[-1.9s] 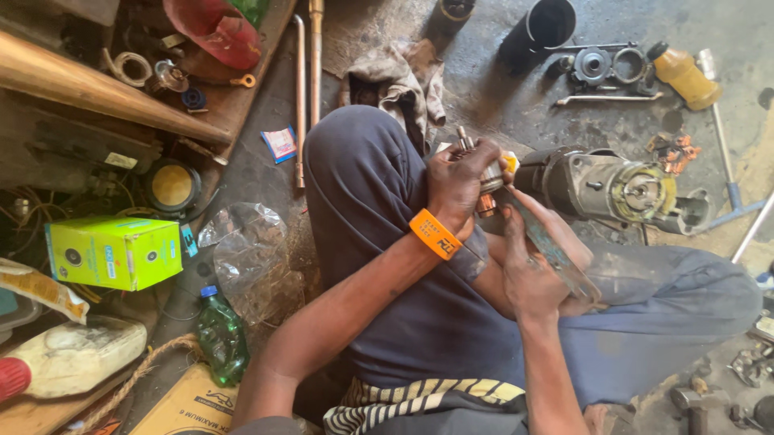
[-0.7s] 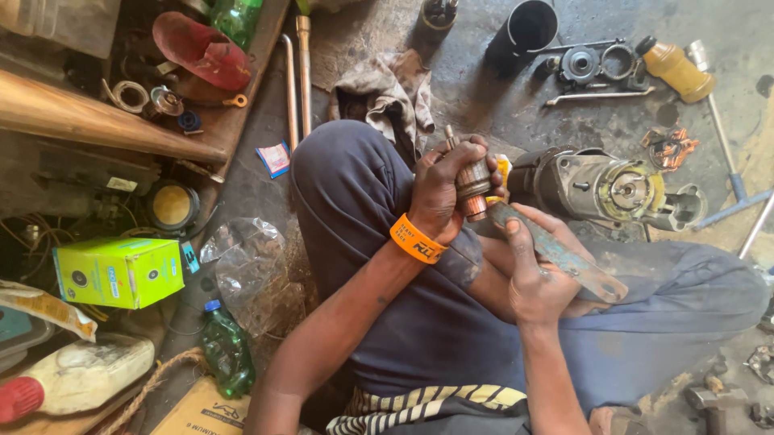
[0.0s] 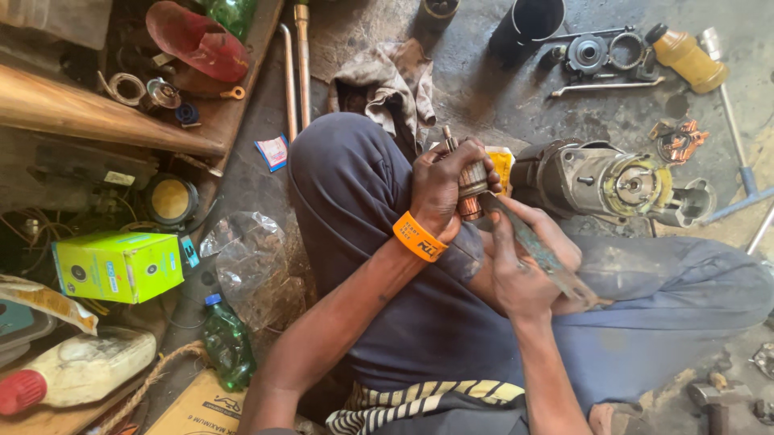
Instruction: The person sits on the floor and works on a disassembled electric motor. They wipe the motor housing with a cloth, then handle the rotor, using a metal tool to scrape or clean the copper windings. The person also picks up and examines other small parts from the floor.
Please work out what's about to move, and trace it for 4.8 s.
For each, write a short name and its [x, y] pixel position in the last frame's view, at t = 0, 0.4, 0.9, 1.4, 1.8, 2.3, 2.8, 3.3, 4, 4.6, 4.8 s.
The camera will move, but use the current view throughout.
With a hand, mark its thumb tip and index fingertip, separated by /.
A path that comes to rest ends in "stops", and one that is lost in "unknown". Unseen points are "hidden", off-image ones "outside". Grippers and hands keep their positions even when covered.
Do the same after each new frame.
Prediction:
motor rotor with copper commutator: [468, 181] [470, 181] [469, 179] [475, 179] [470, 180] [473, 183] [468, 182] [450, 181] [381, 137] stops
flat metal saw blade: [541, 253] [542, 245] [548, 254] [559, 258] [547, 260] [551, 260] [546, 256] [771, 414] [489, 177] [493, 143] [501, 147]
left hand: [478, 145]/[483, 150] [479, 147]/[482, 154] [476, 144]/[480, 151] [483, 149]/[491, 148] [479, 150]/[485, 150] [480, 152]/[487, 149] [477, 149]/[482, 154] [452, 147]/[456, 149] [364, 107]/[381, 93] stops
right hand: [501, 213]/[508, 200] [502, 211]/[509, 197] [511, 218]/[516, 204] [516, 220]/[525, 208] [510, 221]/[516, 208] [511, 218]/[521, 207] [506, 214]/[513, 199] [708, 367]/[704, 356] [463, 169]/[467, 156] [471, 138]/[462, 132] [481, 138]/[470, 132]

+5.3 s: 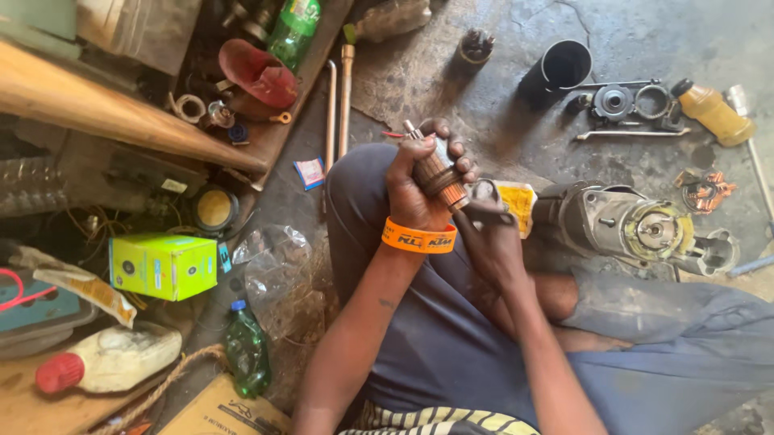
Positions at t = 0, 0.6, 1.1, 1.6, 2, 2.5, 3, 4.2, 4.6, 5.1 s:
motor rotor with copper commutator: [437, 170] [441, 171] [453, 175] [458, 179] [462, 182] [462, 185] [468, 186] stops
flat metal saw blade: [486, 214] [513, 251] [570, 259] [559, 256] [557, 259] [548, 260] [549, 260] [560, 250] [555, 261] [548, 263]
left hand: [428, 140]/[440, 131] [430, 140]/[445, 133] [450, 147]/[462, 140] [457, 151]/[469, 143] [462, 152]/[474, 143] [466, 155]/[476, 145] [472, 159]/[481, 152] [470, 156]/[481, 148] stops
right hand: [460, 206]/[460, 202] [486, 248]/[488, 242] [522, 234]/[535, 217] [508, 223]/[516, 211] [510, 222]/[517, 214] [505, 223]/[517, 210] [507, 222]/[515, 210] [509, 223]/[518, 210] [505, 225]/[514, 213] [505, 226]/[512, 214]

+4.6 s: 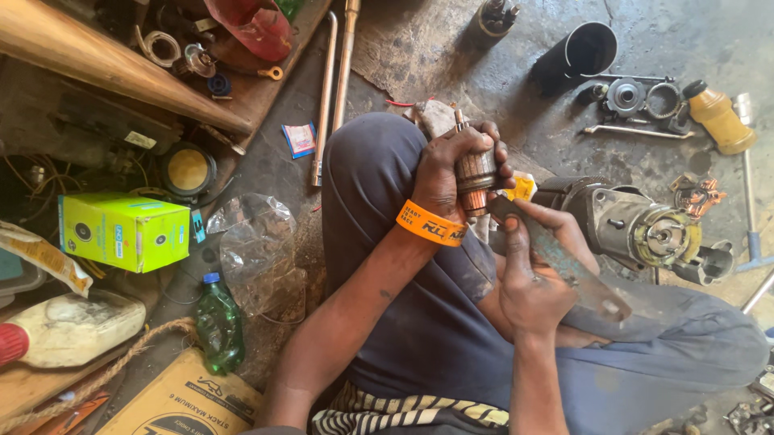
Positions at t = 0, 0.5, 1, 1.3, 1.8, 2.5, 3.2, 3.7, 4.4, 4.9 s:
flat metal saw blade: [560, 259] [552, 260] [563, 254] [556, 256] [567, 254] [556, 255] [543, 245] [545, 240] [554, 243] [557, 247]
left hand: [482, 138]/[492, 133] [481, 135]/[492, 132] [484, 136]/[494, 132] [486, 139]/[494, 135] [475, 129]/[487, 121] [487, 125]/[498, 123] [496, 129]/[492, 131] [498, 126]/[492, 132] [484, 126]/[487, 128] [484, 128]/[490, 129]

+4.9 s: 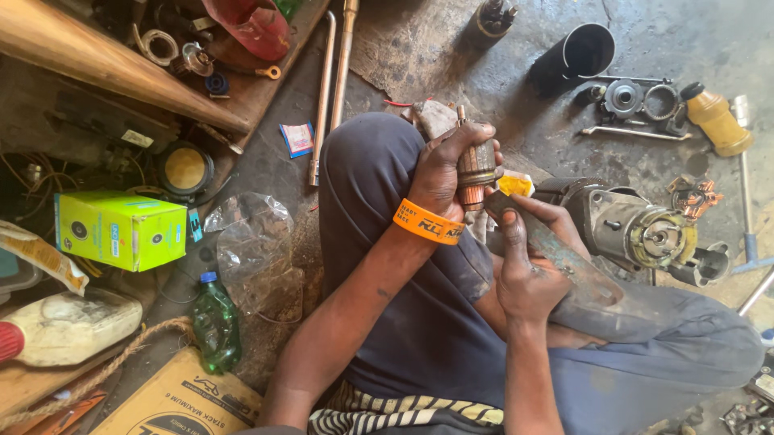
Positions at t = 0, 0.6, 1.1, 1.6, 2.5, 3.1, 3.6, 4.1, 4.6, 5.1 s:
flat metal saw blade: [554, 248] [541, 242] [556, 247] [542, 242] [549, 247] [542, 247] [545, 249] [536, 241] [538, 243] [551, 247]

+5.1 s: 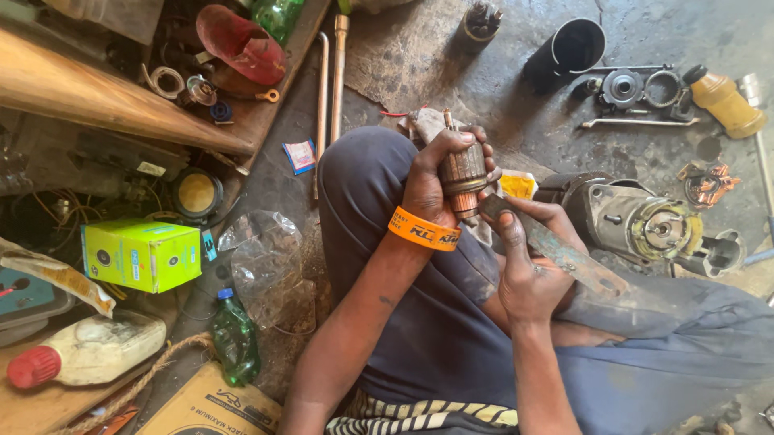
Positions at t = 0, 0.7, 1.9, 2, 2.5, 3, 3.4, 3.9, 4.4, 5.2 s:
flat metal saw blade: [553, 247] [543, 253] [538, 239] [539, 239] [545, 240] [543, 252] [541, 244] [543, 248] [540, 246] [553, 233]
left hand: [463, 137]/[479, 135] [461, 135]/[475, 133] [461, 137]/[471, 134] [459, 137]/[470, 133] [450, 136]/[470, 137] [452, 138]/[468, 135] [454, 139]/[470, 136] [456, 141]/[468, 137] [458, 139]/[471, 136] [454, 114]/[480, 125]

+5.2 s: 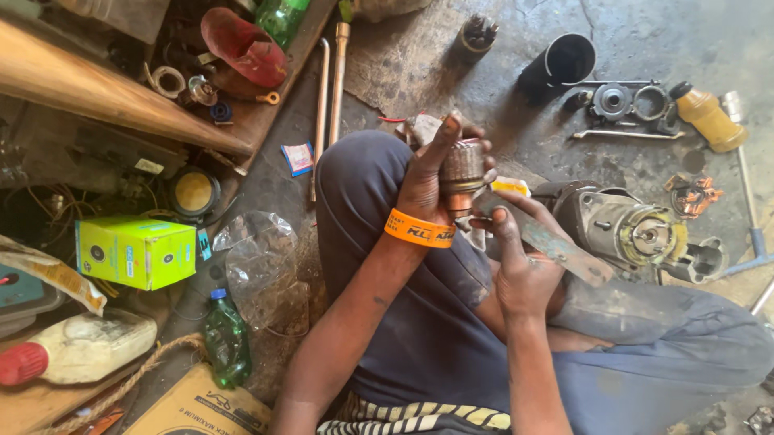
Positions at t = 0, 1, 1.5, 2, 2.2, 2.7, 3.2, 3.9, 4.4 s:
flat metal saw blade: [543, 238] [521, 248] [519, 254] [515, 249] [514, 243] [526, 249] [524, 250] [520, 246] [536, 247]
right hand: [501, 213]/[502, 195] [486, 207]/[476, 205] [486, 209]/[477, 205] [487, 208]/[477, 201] [485, 208]/[476, 203] [495, 211]/[480, 210] stops

